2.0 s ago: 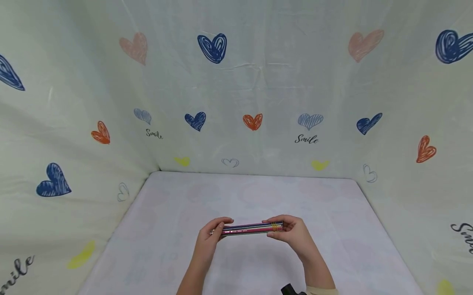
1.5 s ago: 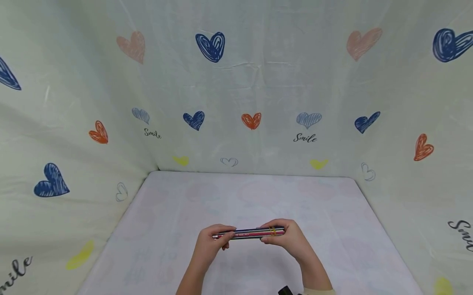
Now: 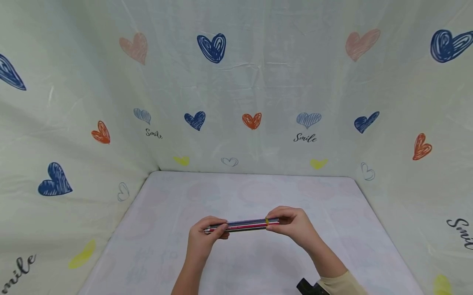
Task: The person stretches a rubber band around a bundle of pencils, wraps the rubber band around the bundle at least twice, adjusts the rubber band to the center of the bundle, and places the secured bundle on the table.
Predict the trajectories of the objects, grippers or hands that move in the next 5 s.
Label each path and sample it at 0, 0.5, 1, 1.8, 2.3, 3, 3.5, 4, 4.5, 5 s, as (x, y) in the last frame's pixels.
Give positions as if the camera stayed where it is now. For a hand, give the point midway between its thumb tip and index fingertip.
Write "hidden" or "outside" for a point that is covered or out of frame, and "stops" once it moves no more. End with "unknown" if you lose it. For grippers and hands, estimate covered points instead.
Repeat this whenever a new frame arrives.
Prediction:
bundle of striped pencils: (243, 225) (243, 225) (248, 231) (243, 229) (244, 228) (248, 230) (248, 219) (253, 221) (258, 223) (254, 217)
left hand: (225, 226) (225, 226) (230, 229) (223, 226) (224, 226) (232, 233) (233, 223) (243, 223) (244, 226) (243, 220)
right hand: (265, 227) (264, 226) (258, 233) (259, 235) (255, 233) (260, 234) (259, 225) (257, 226) (266, 228) (259, 223)

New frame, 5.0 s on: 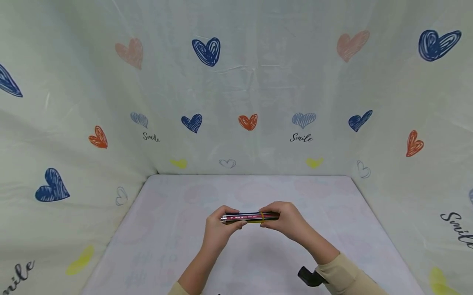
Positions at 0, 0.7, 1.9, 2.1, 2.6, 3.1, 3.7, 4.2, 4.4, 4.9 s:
yellow rubber band: (263, 217) (263, 222) (260, 224) (258, 223) (251, 221) (253, 219) (253, 220) (253, 222) (254, 219) (255, 216)
left hand: (241, 221) (244, 224) (246, 225) (244, 225) (231, 220) (228, 217) stops
right hand: (257, 223) (261, 227) (251, 228) (255, 228) (265, 226) (267, 222) (272, 221) (272, 221) (274, 219) (275, 215)

